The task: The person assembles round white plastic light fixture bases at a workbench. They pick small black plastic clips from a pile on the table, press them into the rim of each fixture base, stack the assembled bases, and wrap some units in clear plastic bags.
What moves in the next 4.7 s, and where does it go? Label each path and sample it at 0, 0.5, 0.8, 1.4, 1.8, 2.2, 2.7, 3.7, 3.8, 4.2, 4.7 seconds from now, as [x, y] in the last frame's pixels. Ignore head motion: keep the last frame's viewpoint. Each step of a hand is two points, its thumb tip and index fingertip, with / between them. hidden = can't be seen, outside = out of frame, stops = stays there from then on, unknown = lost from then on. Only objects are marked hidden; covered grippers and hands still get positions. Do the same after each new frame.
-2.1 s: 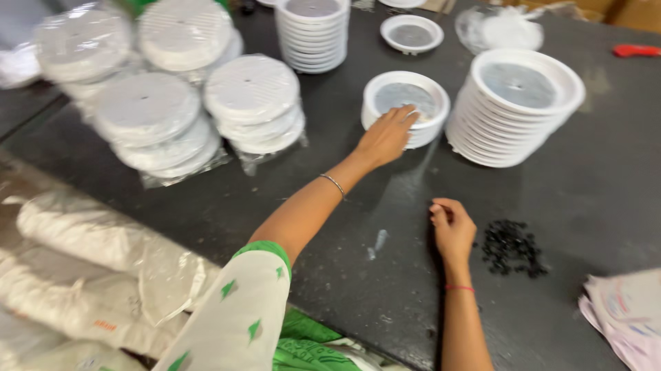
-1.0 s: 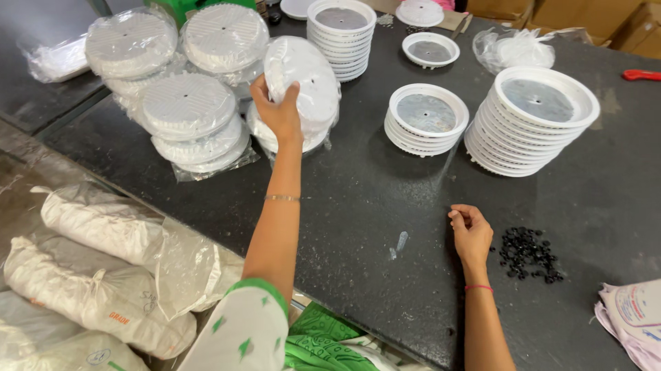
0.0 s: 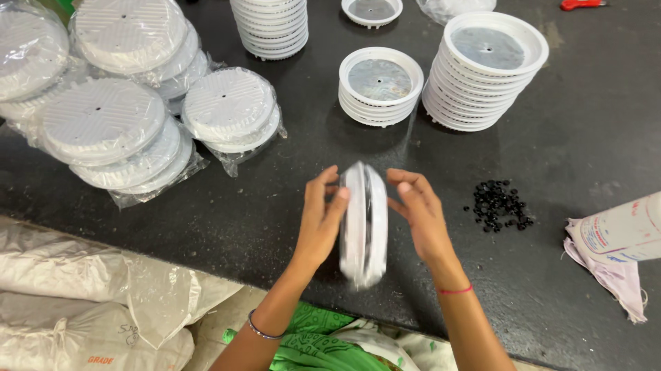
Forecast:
round white plastic fixture base: [353, 224] [359, 208] [361, 202] [361, 198] [367, 198] [368, 217] [373, 227] [359, 218] [359, 219] [364, 216] [358, 214]
round white plastic fixture base: [376, 224] [377, 210] [378, 207] [380, 202] [387, 202] [391, 220] [399, 230] hidden hidden hidden hidden
clear plastic bag: [362, 226] [365, 213] [366, 207] [367, 204] [374, 202] [373, 222] [378, 230] [366, 217] [370, 217] [400, 217] [370, 217]
left hand: [337, 190]/[336, 169] [365, 200]/[362, 164] [365, 211]/[369, 181] [354, 187]/[355, 183] [362, 177]/[360, 174] [385, 192]/[386, 173] [387, 200]/[381, 197] [380, 203]/[379, 199] [384, 206]/[383, 202] [383, 188]/[382, 174] [311, 185]/[302, 182]
right hand: [403, 185]/[392, 173] [382, 210]/[378, 165] [376, 221]/[383, 185] [390, 204]/[392, 197] [409, 202]/[409, 199] [399, 202]/[398, 185] [413, 208]/[413, 204] [413, 220]/[407, 189] [412, 218]/[416, 185] [450, 228]/[448, 222] [405, 207]/[401, 208]

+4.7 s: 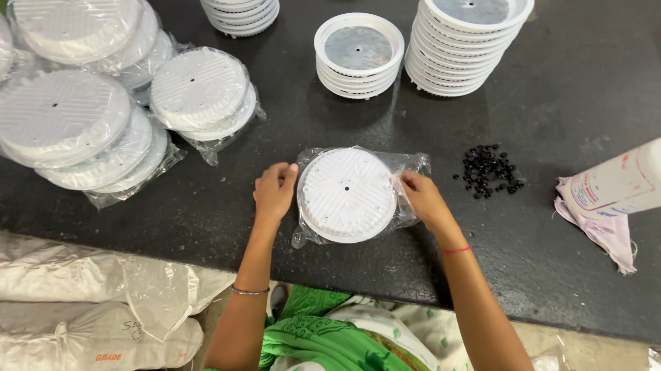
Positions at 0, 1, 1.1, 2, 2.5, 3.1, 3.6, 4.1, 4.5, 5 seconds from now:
round white plastic fixture base: [347, 193] [404, 196] [402, 197] [391, 198] stops
clear plastic bag: [359, 194] [325, 204] [318, 203] [332, 151] [325, 163] [326, 168] [329, 168] [328, 168] [330, 170] [319, 182]
small black plastic clip: hidden hidden hidden [457, 180] [397, 190] stops
left hand: [295, 167]/[287, 165] [318, 207]/[309, 179] [311, 201]/[303, 189] [326, 137]/[313, 146] [322, 136]/[316, 130] [325, 135]/[315, 125] [327, 137]/[318, 127] [328, 137]/[319, 127] [332, 141]/[325, 130] [338, 159]/[336, 140]
right hand: [394, 181]/[390, 182] [456, 208]/[451, 211] [453, 211]/[449, 214] [457, 182]/[459, 178] [402, 194]/[401, 186] [402, 197]/[400, 190] [403, 195]/[399, 185] [399, 192]/[395, 185] [399, 192]/[396, 185] [403, 186]/[410, 142]

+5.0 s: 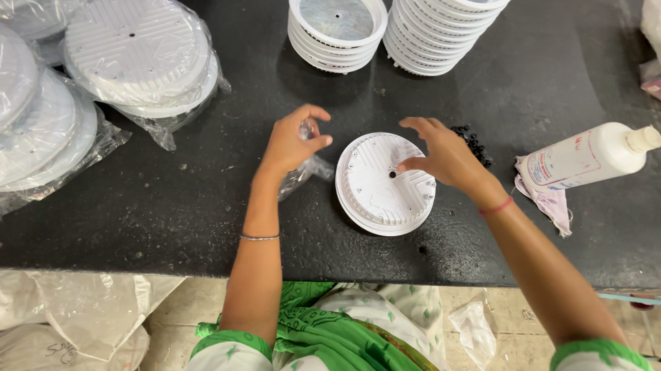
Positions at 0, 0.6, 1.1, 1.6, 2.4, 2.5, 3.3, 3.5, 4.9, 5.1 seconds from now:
round white plastic fixture base: [386, 181] [386, 181] [386, 181] [402, 202] [378, 13] outside outside stops
round white plastic fixture base: hidden hidden hidden [382, 177] [382, 177] [382, 177] [382, 177] [382, 177] [409, 179] [421, 144]
clear plastic bag: [308, 168] [306, 175] [311, 177] [317, 195] [305, 160] [304, 158] [301, 154] [306, 156] [315, 153] [324, 151]
small black plastic clip: [393, 174] [392, 186] [399, 192] [405, 197] hidden hidden hidden hidden hidden hidden
left hand: [329, 142]/[325, 120] [329, 153]/[332, 132] [335, 158]/[337, 139] [332, 163]/[360, 164] [309, 124]/[313, 104] [306, 123]/[309, 103] [305, 120]/[306, 101] [309, 121]/[311, 102] [314, 121]/[314, 104] [322, 113]/[317, 109]
right hand: [399, 170]/[405, 124] [393, 189]/[379, 133] [393, 188]/[380, 136] [463, 213]/[439, 211] [386, 68]/[389, 49] [355, 40]/[353, 25] [344, 40]/[336, 30] [334, 66]/[331, 33] [392, 221]/[388, 205] [461, 171]/[449, 162]

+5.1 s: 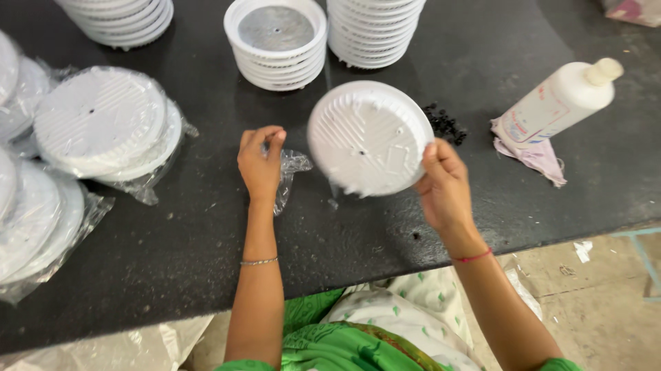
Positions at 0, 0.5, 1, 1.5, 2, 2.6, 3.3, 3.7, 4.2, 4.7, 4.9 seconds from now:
round white plastic fixture base: [369, 140] [338, 180] stops
clear plastic bag: [290, 168] [287, 210] stops
small black plastic clip: hidden hidden hidden [425, 151] [418, 147] [352, 165] [342, 172] stops
left hand: [282, 133]/[277, 130] [298, 142]/[301, 147] stops
right hand: [425, 152]/[411, 147] [405, 158]/[405, 148] [423, 153]/[426, 149] [428, 152]/[430, 148] [422, 150]/[424, 144] [360, 168]/[359, 159] [346, 177]/[344, 168] [346, 175]/[344, 167] [345, 178]/[344, 169] [347, 173]/[340, 117] [347, 178]/[333, 122]

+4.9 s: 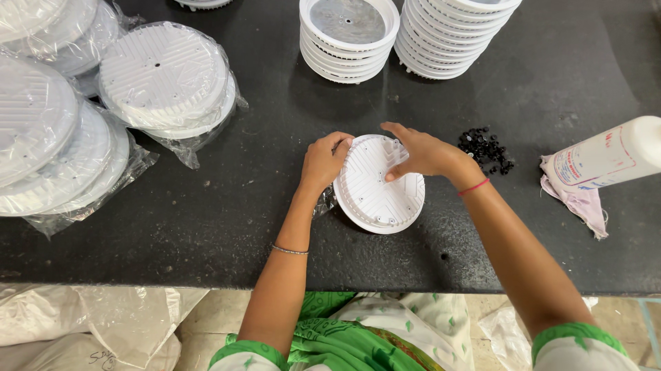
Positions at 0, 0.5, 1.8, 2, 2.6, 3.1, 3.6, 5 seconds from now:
round white plastic fixture base: [379, 182] [380, 181] outside outside [351, 6] [351, 6] [351, 6] hidden
clear plastic bag: [325, 202] [325, 202] [309, 151] [308, 149] [292, 121] [287, 123] [145, 238] hidden
empty white woven sack: [134, 322] [134, 322] [134, 322] [134, 322] [134, 322] [134, 322] [134, 322] [119, 306]
left hand: [348, 141]/[350, 140] [352, 136]/[356, 134] [277, 102]/[288, 106] [277, 100]/[288, 105] [299, 114]/[267, 86] [296, 164]/[293, 136] [138, 295]/[142, 267] [180, 283]/[185, 271]
right hand: [389, 183]/[386, 124] [389, 184]/[392, 120] [357, 31]/[350, 18] [354, 38]/[347, 27] [351, 151]/[343, 132] [363, 186]/[340, 173] [349, 196]/[333, 195] [322, 229]/[302, 232]

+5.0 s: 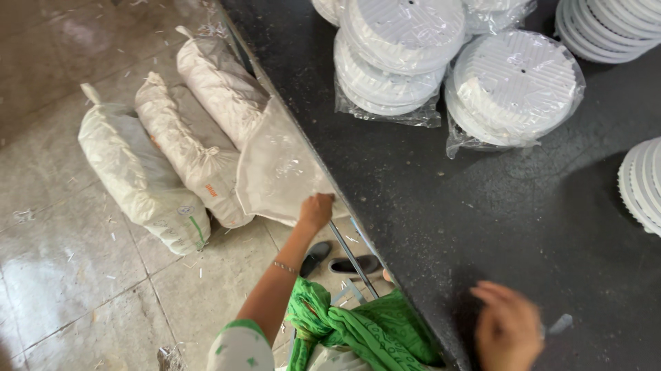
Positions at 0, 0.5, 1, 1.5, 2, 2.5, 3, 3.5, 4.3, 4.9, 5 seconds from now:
empty white woven sack: [284, 173] [301, 205] [284, 221] [241, 282] [273, 274] [273, 281] [252, 238] [278, 226] [292, 227] [322, 227] [321, 220]
left hand: [326, 202]/[334, 198] [350, 271]/[350, 262] [335, 240]/[322, 214] [315, 287]/[304, 266] [320, 254]/[311, 238] [342, 309]/[321, 293] [324, 208]/[297, 201] [295, 206]/[302, 198] [290, 195]/[282, 181] [320, 163]/[323, 151] [323, 175]/[316, 146]
right hand: [495, 304]/[480, 288] [337, 239]/[366, 221] [328, 294]/[326, 292] outside outside outside [365, 340]/[346, 328] [367, 274]/[362, 261] [353, 277]/[353, 261] [353, 284]/[358, 265] [353, 284]/[357, 269]

